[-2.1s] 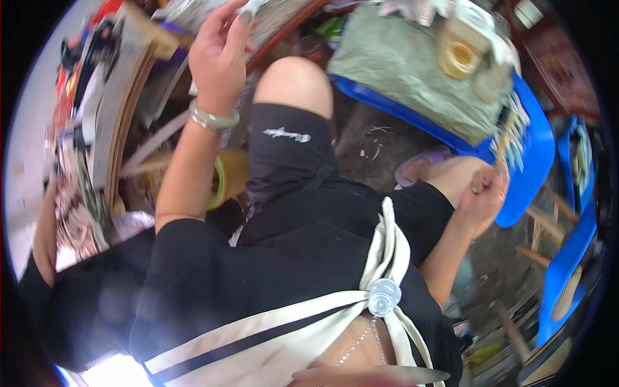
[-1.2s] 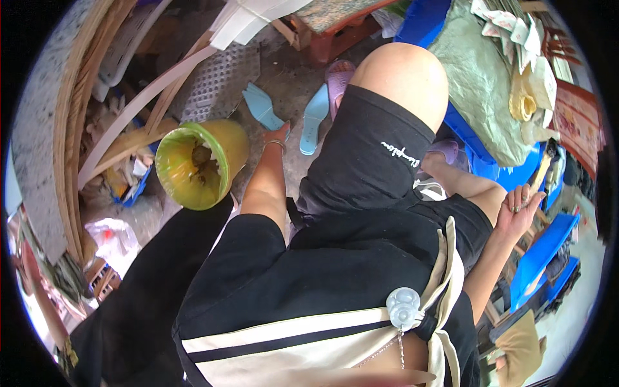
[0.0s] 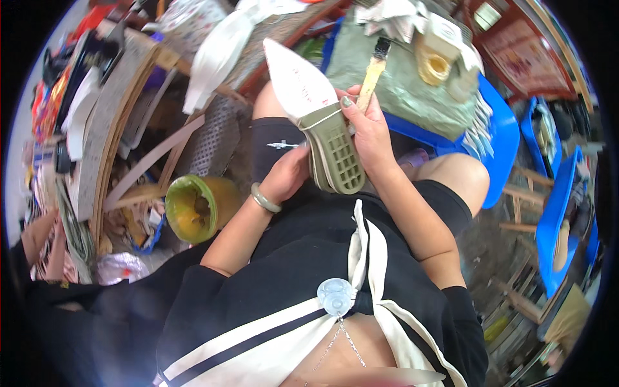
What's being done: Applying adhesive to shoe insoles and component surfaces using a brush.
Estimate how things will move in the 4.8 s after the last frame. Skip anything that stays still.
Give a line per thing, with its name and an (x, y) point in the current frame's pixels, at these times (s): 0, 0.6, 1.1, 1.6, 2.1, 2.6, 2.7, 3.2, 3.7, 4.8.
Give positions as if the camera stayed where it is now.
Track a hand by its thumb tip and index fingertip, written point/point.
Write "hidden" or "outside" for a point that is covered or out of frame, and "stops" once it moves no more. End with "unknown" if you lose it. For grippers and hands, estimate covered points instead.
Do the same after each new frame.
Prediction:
wooden-handled glue brush: (371, 77) (413, 91) (398, 84) (407, 6) (446, 49) (478, 99) (476, 109) (465, 125) (457, 113) (444, 71)
stack of blue and olive insoles: (315, 118) (364, 127) (354, 130) (301, 94) (301, 73) (369, 65) (377, 62) (377, 63) (367, 60) (370, 67)
thin rubber band: (319, 119) (368, 102) (360, 100) hidden hidden hidden hidden hidden hidden hidden
left hand: (307, 143)/(330, 138) (354, 105)/(381, 117) (340, 101)/(369, 112) (276, 90)/(334, 99) (294, 85)/(296, 70) (360, 87)/(374, 75) (373, 82)/(386, 73) (365, 83)/(376, 76) (382, 92)/(373, 60) (370, 101)/(361, 68)
right hand: (346, 99)/(347, 90) (388, 114)/(393, 103) (377, 109)/(382, 101) (391, 20)/(393, 17) outside (468, 111)/(462, 105) (466, 122)/(458, 116) (467, 144)/(464, 134) (464, 138)/(460, 129) (452, 75)/(451, 77)

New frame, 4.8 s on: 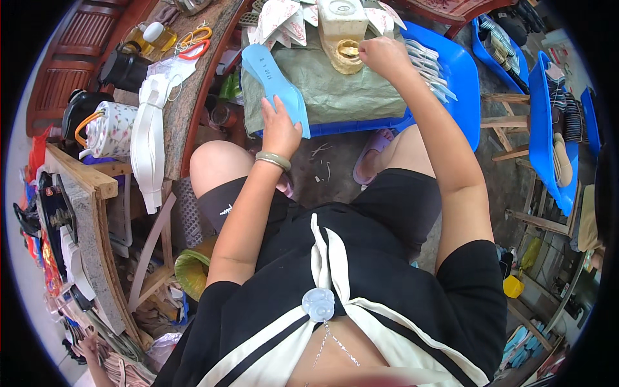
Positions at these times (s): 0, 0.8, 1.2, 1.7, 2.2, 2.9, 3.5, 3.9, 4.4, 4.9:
wooden-handled glue brush: (356, 51) (369, 94) (337, 117) (352, 91) (331, 99) (350, 82) (322, 120) (340, 76) (312, 131) (358, 52)
blue insole with white and olive underside: (276, 89) (305, 112) (302, 118) (302, 116) (305, 118) (305, 113) (300, 112) (298, 108) (295, 113) (287, 101)
left hand: (296, 123)/(271, 97) (288, 140)/(293, 129) (286, 150)/(290, 140) (282, 148)/(287, 138) (284, 144)/(284, 137) (276, 144)/(276, 140) (282, 145)/(281, 143) (289, 143)/(284, 142) (287, 145)/(271, 136) (263, 137)/(273, 143)
right hand: (365, 51)/(366, 53) (390, 106)/(387, 98) (358, 130)/(355, 125) (366, 100)/(367, 99) (354, 106)/(354, 104) (365, 84)/(367, 84) (343, 132)/(339, 129) (357, 87)/(357, 85) (338, 133)/(336, 134) (373, 58)/(374, 56)

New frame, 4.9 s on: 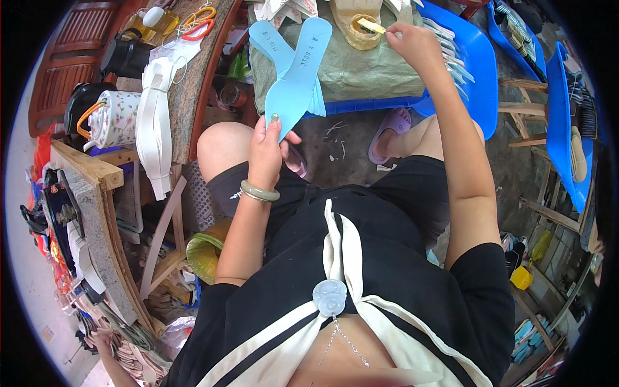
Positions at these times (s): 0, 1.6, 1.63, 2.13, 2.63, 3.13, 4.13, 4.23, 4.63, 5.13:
wooden-handled glue brush: (373, 27) (349, 93) (354, 86) (373, 59) (321, 114) (375, 62) (379, 91) (413, 74) (444, 81) (450, 83)
blue insole with white and olive underside: (300, 77) (303, 92) (304, 94) (322, 109) (329, 100) (322, 110) (340, 23) outside outside outside
left hand: (275, 116)/(286, 121) (282, 132)/(289, 132) (282, 132)/(290, 131) (293, 142)/(300, 144) (305, 133)/(310, 136) (291, 145)/(298, 145) (309, 52)/(309, 57) (310, 4)/(305, 3) outside outside
right hand: (390, 33)/(390, 32) (382, 105)/(377, 97) (386, 101)/(382, 93) (400, 73)/(397, 66) (353, 122)/(348, 117) (398, 80)/(397, 74) (405, 114)/(401, 107) (431, 105)/(428, 97) (457, 108)/(454, 101) (464, 107)/(460, 101)

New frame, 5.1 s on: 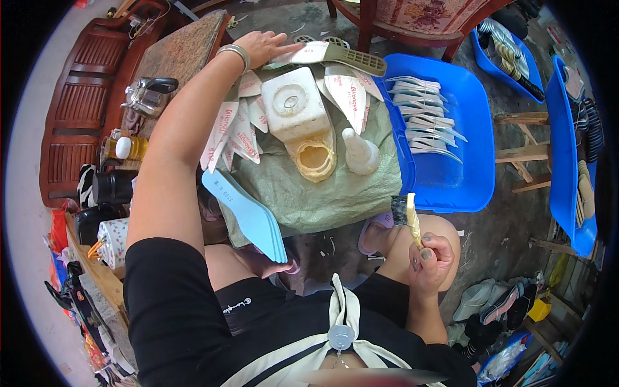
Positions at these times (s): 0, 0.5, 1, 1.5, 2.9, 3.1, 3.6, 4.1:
wooden-handled glue brush: (413, 221) (405, 220) (403, 222) (401, 227) (369, 214) (366, 209) (341, 189) (329, 157)
blue insole with white and olive underside: (327, 53) (339, 51) (337, 32) (288, 36) hidden hidden hidden hidden
blue insole with white and olive underside: hidden hidden hidden hidden (243, 199) (245, 198) (232, 209) (205, 233)
left hand: (266, 50)/(304, 41) (299, 61)/(310, 46) (293, 35)/(292, 30) (285, 12)/(279, 10) (289, 232)/(257, 214) (280, 233)/(251, 213) (251, 244)/(236, 229) (219, 263)/(210, 251)
right hand: (425, 254)/(424, 240) (419, 251)/(418, 240) (417, 254)/(416, 242) (417, 258)/(415, 248) (390, 246)/(387, 236) (386, 237)/(383, 228) (369, 213)/(367, 203) (348, 170)/(350, 159)

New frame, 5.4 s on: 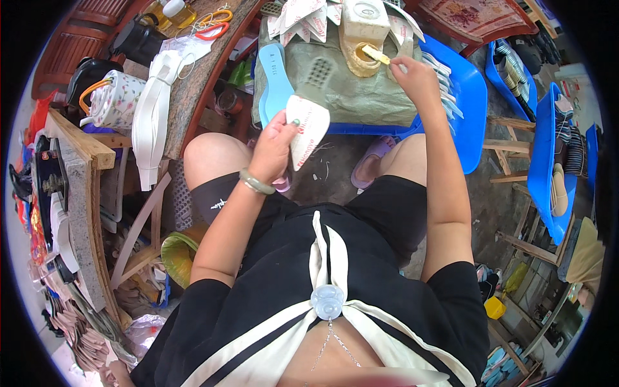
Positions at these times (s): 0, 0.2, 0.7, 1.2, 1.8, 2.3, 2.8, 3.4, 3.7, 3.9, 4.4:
wooden-handled glue brush: (378, 56) (369, 55) (376, 64) (343, 114) (355, 76) (330, 105) (365, 77) (341, 110) (343, 86) (369, 58) (370, 57)
blue insole with white and olive underside: (310, 106) (320, 108) (317, 108) (313, 110) (315, 105) (320, 112) (314, 106) (310, 104) (309, 105) (302, 102) (296, 98)
left hand: (295, 125)/(301, 110) (305, 122)/(308, 111) (300, 144)/(307, 136) (295, 139)/(299, 136) (292, 135)/(293, 129) (295, 142)/(292, 137) (287, 139)/(287, 134) (291, 138)/(293, 136) (293, 139)/(292, 135) (297, 136)/(291, 134) (269, 135)/(274, 139)
right hand: (395, 65)/(395, 62) (385, 58)/(385, 58) (390, 77)/(391, 77) (363, 129)/(361, 123) (369, 89)/(371, 86) (353, 115)/(353, 111) (380, 85)/(382, 85) (359, 129)/(358, 123) (359, 99)/(359, 94) (382, 71)/(383, 69) (385, 59)/(385, 59)

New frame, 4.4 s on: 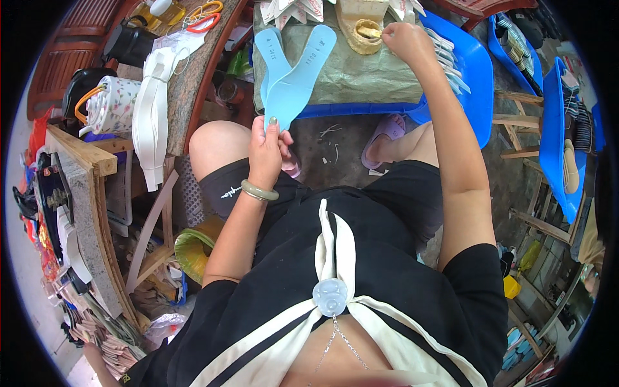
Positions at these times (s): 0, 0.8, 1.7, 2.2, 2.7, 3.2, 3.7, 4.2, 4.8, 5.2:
wooden-handled glue brush: (371, 33) (341, 111) (357, 67) (321, 99) (388, 56) (398, 85) (419, 85) (423, 83) (388, 40) (370, 32)
blue insole with white and olive underside: (299, 79) (304, 80) (318, 99) (325, 101) (332, 87) outside outside outside hidden hidden
blue insole with white and olive underside: hidden hidden hidden hidden hidden hidden hidden hidden (253, 67) (300, 94)
left hand: (274, 121)/(279, 124) (283, 114)/(290, 112) (290, 128)/(294, 123) (298, 130)/(300, 126) (294, 117)/(299, 115) outside outside (323, 38)/(306, 15) (255, 95)/(253, 86) (284, 112)/(292, 108)
right hand: (387, 35)/(387, 34) (366, 133)/(367, 119) (381, 81)/(381, 73) (349, 117)/(345, 110) (405, 81)/(405, 73) (416, 114)/(416, 106) (430, 115)/(431, 107) (434, 116)/(436, 108) (404, 60)/(404, 53) (385, 35)/(385, 33)

